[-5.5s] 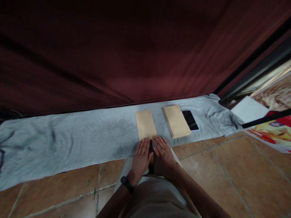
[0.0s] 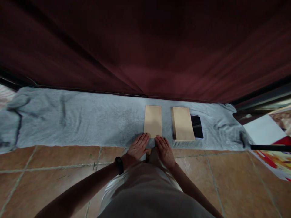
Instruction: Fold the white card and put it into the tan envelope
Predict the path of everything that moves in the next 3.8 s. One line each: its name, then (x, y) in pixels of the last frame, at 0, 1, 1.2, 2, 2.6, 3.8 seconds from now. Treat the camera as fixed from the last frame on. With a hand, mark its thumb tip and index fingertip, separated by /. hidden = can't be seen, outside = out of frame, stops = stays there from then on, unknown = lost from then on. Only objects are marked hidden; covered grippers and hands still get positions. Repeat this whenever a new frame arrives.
single tan envelope: (153, 121) (153, 121) (153, 121) (153, 119) (146, 113) (151, 118)
left hand: (149, 150)/(150, 138) (151, 150)/(155, 138) (150, 149)/(153, 138) (149, 145)/(150, 135) (153, 128)/(155, 125) (149, 132)/(147, 133)
right hand: (157, 148)/(155, 139) (157, 147)/(156, 138) (156, 146)/(155, 136) (160, 134)/(160, 133) (158, 133)/(154, 128) (156, 142)/(156, 133)

